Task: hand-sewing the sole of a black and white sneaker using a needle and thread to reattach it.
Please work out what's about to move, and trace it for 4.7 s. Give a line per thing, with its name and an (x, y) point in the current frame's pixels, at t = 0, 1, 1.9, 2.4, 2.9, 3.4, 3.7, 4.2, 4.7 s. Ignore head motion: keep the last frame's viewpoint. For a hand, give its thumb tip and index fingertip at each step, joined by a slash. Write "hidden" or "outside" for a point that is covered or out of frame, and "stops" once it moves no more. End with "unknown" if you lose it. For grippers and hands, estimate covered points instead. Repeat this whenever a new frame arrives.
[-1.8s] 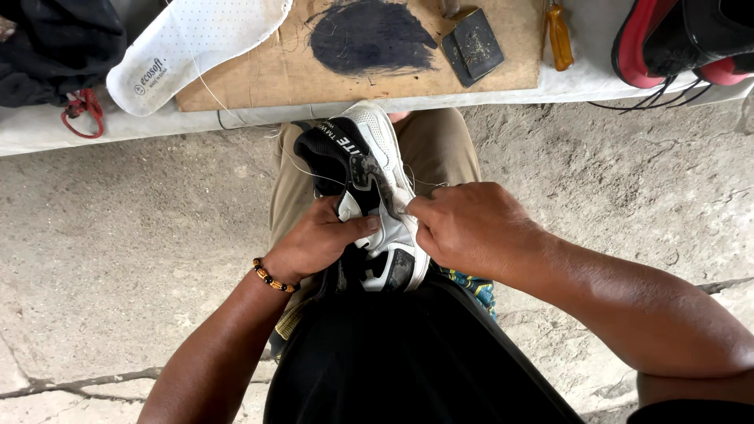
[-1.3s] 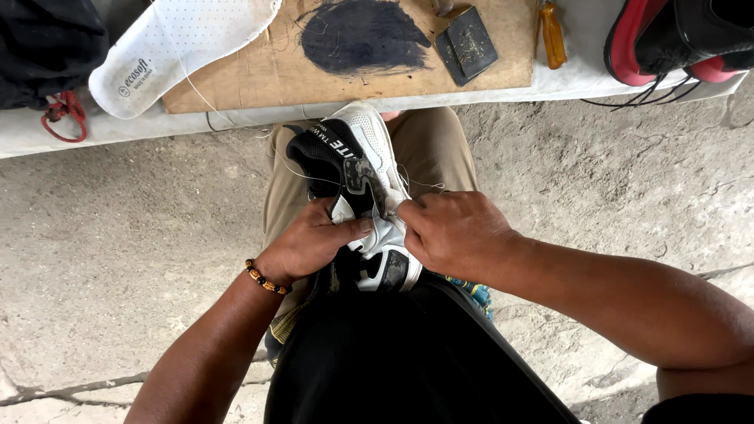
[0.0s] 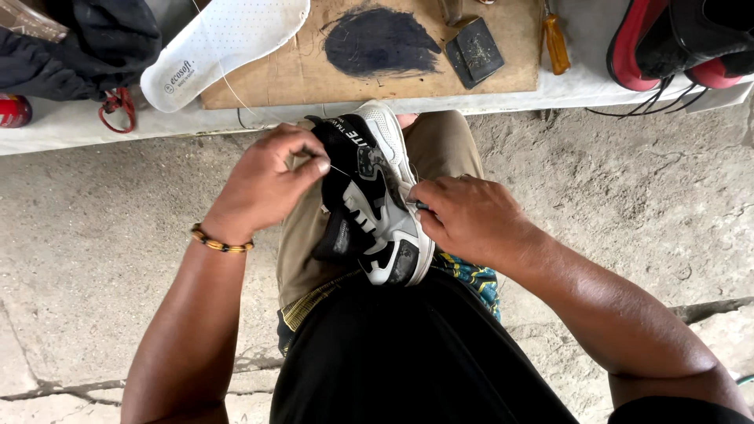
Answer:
red-handled stitching awl: (417, 205) (420, 204) (450, 197) (438, 207) (446, 209) stops
white sewing thread: (337, 170) (303, 169) (419, 198) (318, 172) (286, 156) stops
left hand: (326, 164)/(330, 161) (376, 217)/(378, 210) (338, 198)/(335, 190) (296, 164)/(281, 172) (346, 185)/(343, 175) (344, 187)/(341, 178) (346, 184)/(344, 174) stops
right hand: (422, 212)/(421, 196) (410, 205)/(425, 200) (442, 206)/(426, 207) (428, 206)/(417, 194) (440, 210)/(432, 198) (431, 217)/(420, 210) stops

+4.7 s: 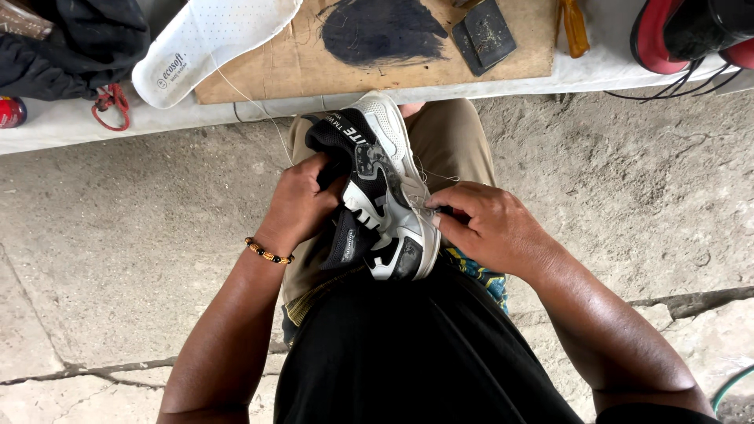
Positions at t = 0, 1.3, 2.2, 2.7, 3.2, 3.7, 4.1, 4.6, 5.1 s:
red-handled stitching awl: (450, 212) (474, 203) (459, 212) (460, 212) (457, 207) (458, 212) (456, 208) (447, 199) (450, 201)
white sewing thread: (286, 153) (287, 153) (329, 170) (294, 158) stops
left hand: (351, 175)/(348, 165) (349, 171)/(346, 162) (313, 162)/(313, 151) (349, 186)/(348, 172) (349, 190)/(345, 172) (347, 188)/(346, 178) stops
right hand: (437, 211)/(427, 200) (473, 202)/(452, 196) (446, 215)/(440, 198) (449, 211)/(442, 199) (443, 205)/(437, 194) (447, 209)/(437, 202) (445, 207)/(437, 194) (436, 199)/(428, 189) (440, 202)/(433, 192)

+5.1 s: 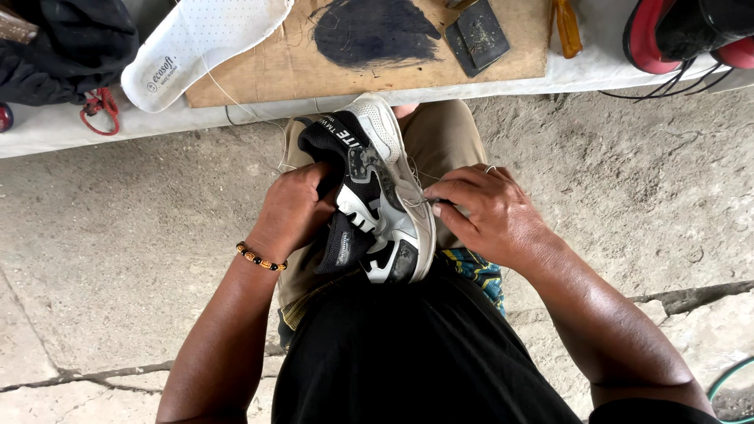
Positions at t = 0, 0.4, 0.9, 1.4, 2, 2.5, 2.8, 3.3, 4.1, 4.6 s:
red-handled stitching awl: (445, 203) (446, 204) (440, 213) (445, 208) (446, 207) (531, 225) (676, 268) (558, 235) (451, 205) (563, 181)
white sewing thread: (285, 161) (284, 162) (284, 162) (283, 161) (284, 161) (464, 194) (518, 201) (473, 179) (469, 162) (305, 171)
left hand: (342, 188)/(339, 180) (342, 188)/(339, 180) (343, 188)/(340, 179) (345, 188)/(336, 183) (342, 187)/(331, 186) (372, 180)/(369, 167) (443, 201)/(431, 202) (475, 193)/(469, 186) (458, 176)/(466, 158) (454, 195)/(449, 197)
right hand: (435, 204)/(427, 193) (437, 203)/(430, 193) (427, 214)/(419, 202) (437, 208)/(430, 197) (437, 209)/(430, 198) (542, 222)/(518, 198) (703, 279)/(630, 253) (433, 203)/(445, 215) (444, 215)/(440, 231) (553, 182)/(543, 173)

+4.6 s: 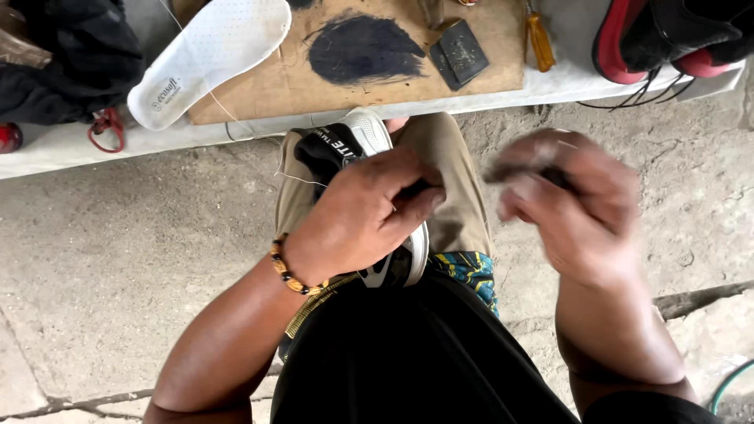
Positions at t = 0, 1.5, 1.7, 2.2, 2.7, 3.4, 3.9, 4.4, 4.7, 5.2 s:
black and white sneaker: (368, 197) (368, 199) (366, 198) (367, 197) (364, 196) (367, 197) (369, 203) (372, 209) (373, 216) (377, 223)
red-handled stitching awl: (536, 179) (443, 215) (430, 213) (429, 213) (423, 215) (467, 192) (435, 216) (438, 225) (440, 231) (445, 238)
white sewing thread: (302, 179) (461, 172) (285, 172) (303, 208) (268, 161) (427, 180) (298, 179) stops
left hand: (439, 195)/(435, 197) (324, 199)/(332, 172) (338, 218)/(322, 208) (299, 188)/(301, 197) (316, 190)/(283, 205) (339, 191)/(315, 166) (346, 215)/(339, 207) (394, 238)/(381, 211) (412, 243)/(408, 213) (410, 235)/(406, 205)
right hand: (527, 180)/(518, 172) (412, 219)/(427, 194) (400, 218)/(429, 200) (397, 221)/(425, 207) (395, 220)/(422, 208) (430, 194)/(441, 174) (409, 224)/(418, 187) (408, 227)/(418, 191) (408, 234)/(419, 193) (413, 243)/(422, 201)

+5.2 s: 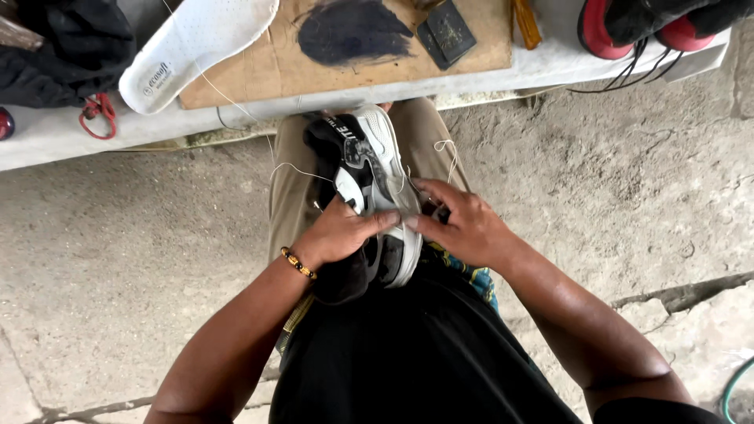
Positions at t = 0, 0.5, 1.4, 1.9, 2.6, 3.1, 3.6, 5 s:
black and white sneaker: (368, 198) (366, 184) (364, 179) (351, 184) (342, 177) (340, 171) (343, 174) (356, 178)
red-handled stitching awl: (436, 211) (446, 205) (425, 198) (419, 202) (417, 199) (415, 204) (413, 196) (431, 206)
left hand: (401, 209)/(396, 182) (394, 193)/(395, 179) (378, 184)/(383, 173) (367, 174)/(376, 174) (359, 181)/(368, 174) (356, 190)/(367, 176) (353, 189)/(362, 174) (368, 194)/(373, 186)
right hand: (403, 217)/(412, 177) (426, 205)/(422, 190) (411, 204)/(405, 189) (392, 220)/(403, 191) (393, 222)/(408, 189) (395, 227)/(404, 196) (391, 213)/(399, 190) (417, 205)/(402, 185)

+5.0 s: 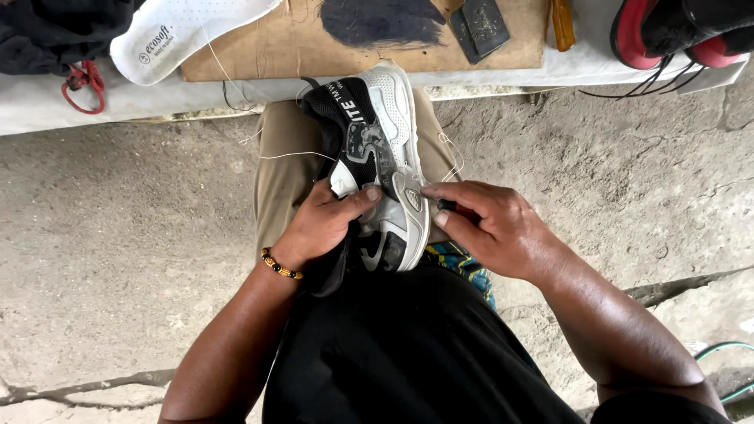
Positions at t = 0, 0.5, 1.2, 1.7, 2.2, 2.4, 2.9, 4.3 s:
red-handled stitching awl: (452, 207) (446, 206) (440, 208) hidden hidden hidden hidden (410, 195)
left hand: (382, 189)/(387, 180) (378, 196)/(385, 184) (379, 195)/(386, 188) (378, 202)/(385, 197) (383, 204)/(392, 200) (389, 202)/(391, 207) (389, 200)/(394, 205) (347, 174)/(352, 167)
right hand: (438, 206)/(423, 183) (430, 207)/(416, 184) (434, 208)/(418, 190) (436, 208)/(421, 197) (424, 207)/(431, 211) (423, 209)/(431, 210) (419, 211)/(421, 205) (414, 203)/(426, 194)

